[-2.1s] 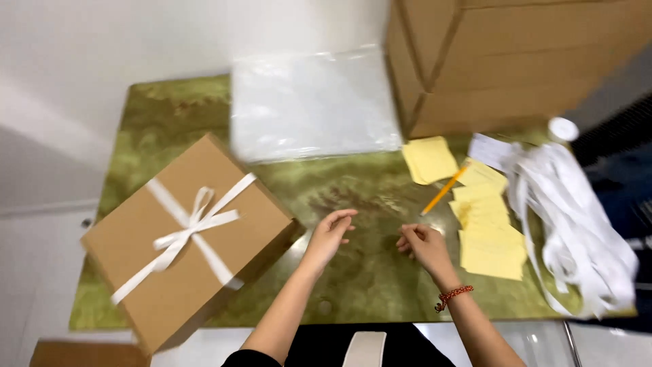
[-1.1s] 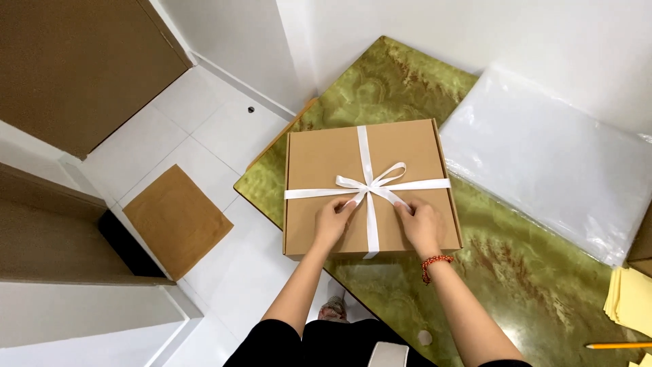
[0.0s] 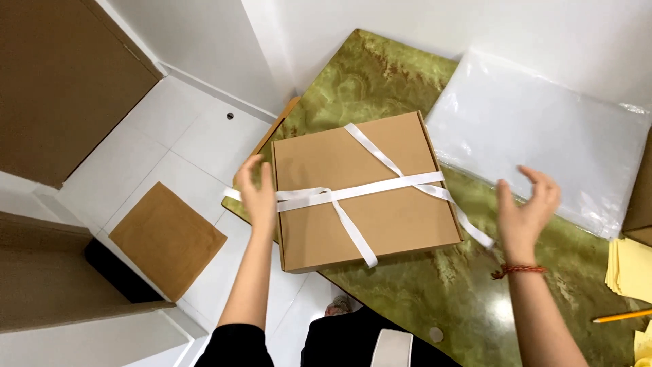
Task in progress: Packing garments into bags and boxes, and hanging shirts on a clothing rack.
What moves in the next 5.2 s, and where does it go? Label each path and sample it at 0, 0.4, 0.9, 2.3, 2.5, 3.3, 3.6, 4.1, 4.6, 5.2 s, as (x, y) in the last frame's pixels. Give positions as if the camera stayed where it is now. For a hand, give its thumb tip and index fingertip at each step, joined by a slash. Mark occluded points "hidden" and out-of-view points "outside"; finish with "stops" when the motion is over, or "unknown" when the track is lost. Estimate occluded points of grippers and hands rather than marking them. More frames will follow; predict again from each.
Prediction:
brown cardboard mailer box: (363, 192) (363, 192) (366, 187) (361, 181) (364, 175) (423, 229) (456, 215) (483, 149) (474, 141) (449, 158)
long white ribbon: (357, 192) (388, 176) (323, 182) (352, 180) (350, 172) (326, 149) (309, 156) (324, 162) (362, 183) (372, 280)
left hand: (268, 166)/(262, 159) (392, 137)/(392, 136) (315, 44)/(317, 27) (389, 194)/(400, 184) (391, 184)/(401, 170) (333, 106)/(317, 102) (263, 126)/(250, 119) (277, 128)/(273, 114) (380, 209)/(382, 196) (383, 306)/(381, 308)
right hand: (500, 182)/(514, 170) (396, 207)/(393, 201) (341, 218)/(349, 217) (431, 202)/(429, 233) (430, 195)/(429, 213) (539, 230)/(519, 224) (570, 249)/(559, 258) (547, 192)/(539, 207) (531, 196)/(506, 222) (435, 317)/(438, 315)

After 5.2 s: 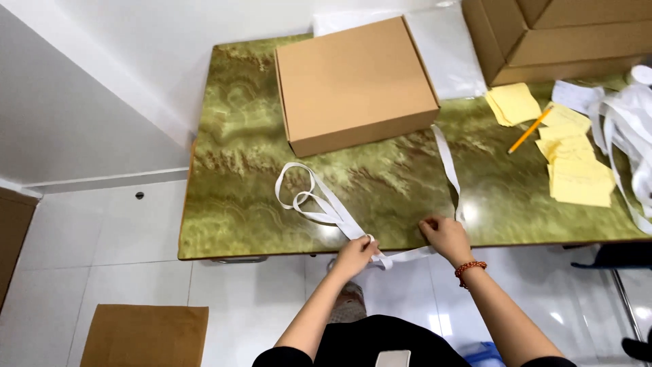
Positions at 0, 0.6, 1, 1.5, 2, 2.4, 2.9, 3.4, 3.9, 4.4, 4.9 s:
long white ribbon: (357, 232) (445, 290) (469, 278) (481, 293) (472, 233) (470, 286) (487, 292) (476, 333) (449, 299) (384, 282) (446, 325)
left hand: (378, 244)/(378, 248) (462, 302)/(458, 305) (488, 302)/(486, 295) (486, 292)/(502, 274) (379, 235)/(386, 199) (467, 297)/(483, 244) (486, 330)/(498, 275) (425, 279)/(429, 248) (480, 328)/(489, 309) (338, 223)/(345, 201) (340, 244)/(384, 235)
right hand: (420, 224)/(421, 223) (453, 296)/(441, 288) (483, 274)/(462, 263) (505, 288)/(478, 272) (558, 253)/(538, 249) (518, 282)/(475, 257) (506, 302)/(455, 258) (489, 321)/(455, 289) (443, 269)/(438, 243) (429, 354)/(417, 348) (445, 334)/(428, 317)

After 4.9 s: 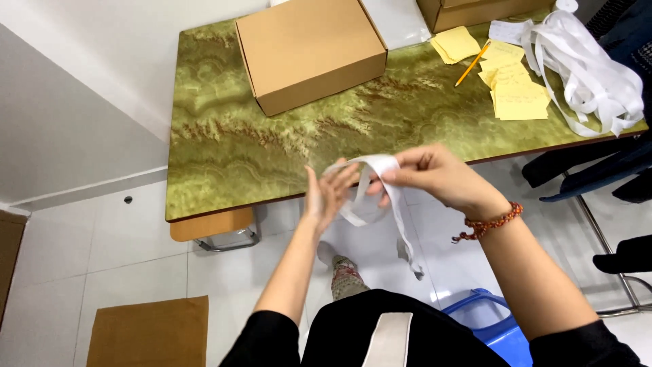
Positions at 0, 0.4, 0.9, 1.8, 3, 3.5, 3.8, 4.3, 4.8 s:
long white ribbon: (379, 173) (406, 150) (390, 183) (455, 212) (627, 47) (560, 76) (567, 64) hidden hidden
left hand: (302, 162)/(344, 157) (395, 212)/(411, 215) (340, 184)/(337, 199) (552, 183)/(544, 170) (522, 30)/(523, 40) (489, 41)/(490, 45) (496, 43)/(494, 48) (420, 81)/(417, 86) (304, 113)/(307, 117)
right hand: (378, 178)/(366, 173) (420, 71)/(409, 64) (456, 143)/(454, 149) (465, 161)/(443, 167) (618, 25)/(618, 34) (555, 47)/(560, 53) (562, 31)/(575, 24) (503, 24)/(502, 20) (379, 47)/(373, 89)

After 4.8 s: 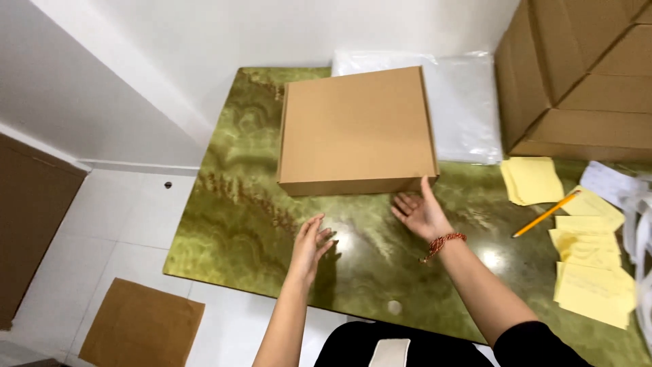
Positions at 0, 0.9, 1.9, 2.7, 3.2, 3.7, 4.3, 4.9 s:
brown cardboard mailer box: (357, 131) (295, 169) (293, 190) (271, 182) (285, 168) (287, 161) (286, 176) (280, 180)
clear plastic zip bag: hidden hidden hidden (296, 208) (296, 208) (296, 208) (294, 206) (279, 191)
left hand: (319, 218)/(324, 216) (268, 229)/(280, 242) (251, 245)/(260, 238) (181, 142)/(184, 127) (225, 224)/(228, 221) (258, 248)/(256, 241) (268, 248)/(263, 230) (198, 217)/(178, 197)
right hand: (426, 170)/(411, 196) (331, 193)/(355, 205) (373, 189)/(370, 194) (368, 231)/(372, 213) (329, 112)/(334, 104) (326, 98)/(332, 96) (336, 152)/(335, 138) (329, 187)/(325, 149)

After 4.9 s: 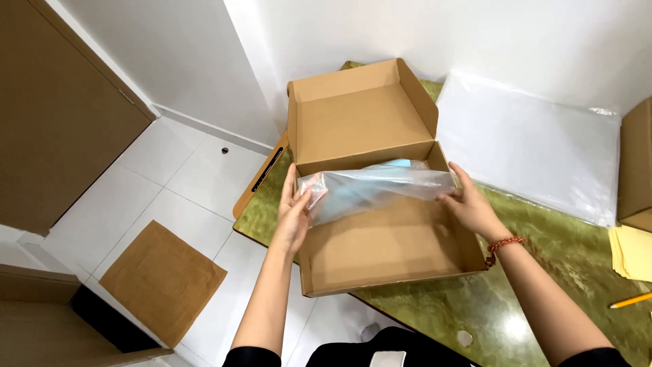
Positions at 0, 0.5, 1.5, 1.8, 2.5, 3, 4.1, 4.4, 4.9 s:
clear plastic zip bag: (375, 190) (414, 209) (458, 269) (467, 284) (447, 307) (453, 310) (498, 315) (479, 307) (454, 298)
light blue garment: (367, 183) (362, 200) (397, 245) (397, 245) (397, 245) (397, 245) (397, 245) (397, 245) (375, 230)
left hand: (311, 190)/(291, 166) (302, 204)/(299, 173) (413, 361)/(394, 325) outside/(402, 355) outside outside (502, 363)/(501, 359) outside (348, 221)/(352, 218)
right hand: (439, 202)/(446, 163) (523, 166)/(496, 146) outside outside (520, 319)/(520, 334) (606, 308)/(604, 329) outside/(461, 338) (420, 279)/(421, 242) (393, 213)/(392, 221)

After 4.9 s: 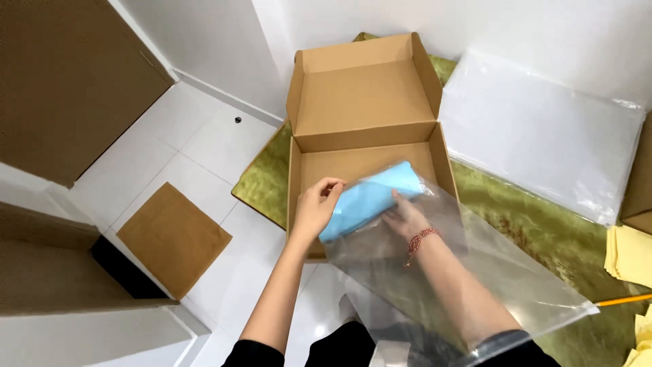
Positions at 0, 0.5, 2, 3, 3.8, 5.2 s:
clear plastic zip bag: (438, 270) (433, 250) (375, 166) (491, 191) hidden hidden
light blue garment: (371, 201) (358, 192) (522, 176) outside outside outside
left hand: (341, 185)/(346, 183) (339, 176)/(339, 179) (283, 146)/(277, 143) outside outside outside
right hand: (390, 186)/(391, 194) (373, 166)/(382, 174) (579, 197)/(583, 194) outside outside outside

